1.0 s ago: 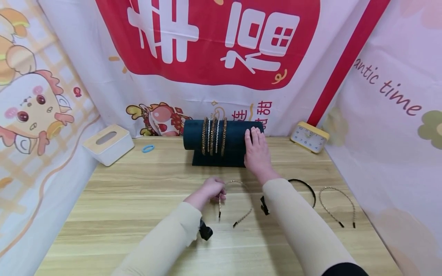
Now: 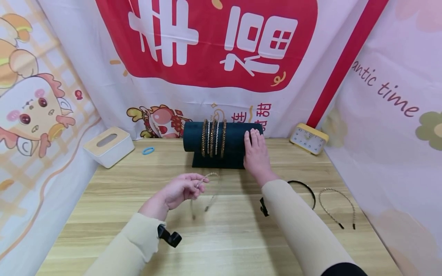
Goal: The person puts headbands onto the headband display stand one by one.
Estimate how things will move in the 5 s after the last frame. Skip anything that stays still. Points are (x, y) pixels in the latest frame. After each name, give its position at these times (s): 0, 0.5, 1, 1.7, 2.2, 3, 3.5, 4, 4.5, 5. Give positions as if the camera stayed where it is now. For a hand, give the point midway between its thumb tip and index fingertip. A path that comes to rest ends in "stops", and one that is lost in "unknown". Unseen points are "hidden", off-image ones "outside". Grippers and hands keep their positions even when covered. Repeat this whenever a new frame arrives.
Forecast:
thin gold beaded headband: (206, 190) (197, 177) (185, 175) (175, 145) (190, 132) (197, 138) (198, 137) (202, 139) stops
left hand: (201, 183) (197, 175) (182, 165) (170, 135) (187, 123) (192, 134) (195, 136) (193, 134) (198, 139) (198, 139)
right hand: (242, 143) (242, 143) (243, 143) (242, 142) (242, 143) (242, 143) (242, 143) (242, 143) (243, 142) (290, 163)

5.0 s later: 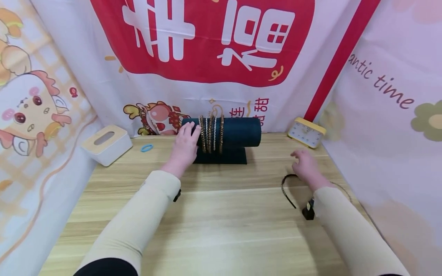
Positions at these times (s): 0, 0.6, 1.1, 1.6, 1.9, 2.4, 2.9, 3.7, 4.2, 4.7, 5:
black headband with rhinestones: (294, 187) (291, 186) (287, 158) (268, 140) (264, 135) (255, 132) (246, 132) (247, 131) (235, 132) (230, 133) (231, 133)
right hand: (288, 158) (290, 175) (281, 151) (269, 131) (265, 123) (255, 118) (243, 119) (241, 137) (231, 136) (224, 137) (250, 133)

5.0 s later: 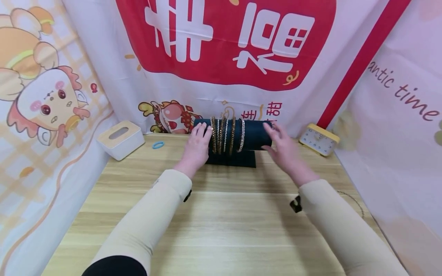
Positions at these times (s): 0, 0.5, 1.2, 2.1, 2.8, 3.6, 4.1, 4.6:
thin gold twisted headband: (349, 205) (349, 205) (340, 207) (297, 158) (284, 146) (265, 136) (258, 136) hidden
right hand: (262, 136) (338, 181) (333, 195) (292, 151) (275, 135) (258, 127) (255, 131) unknown

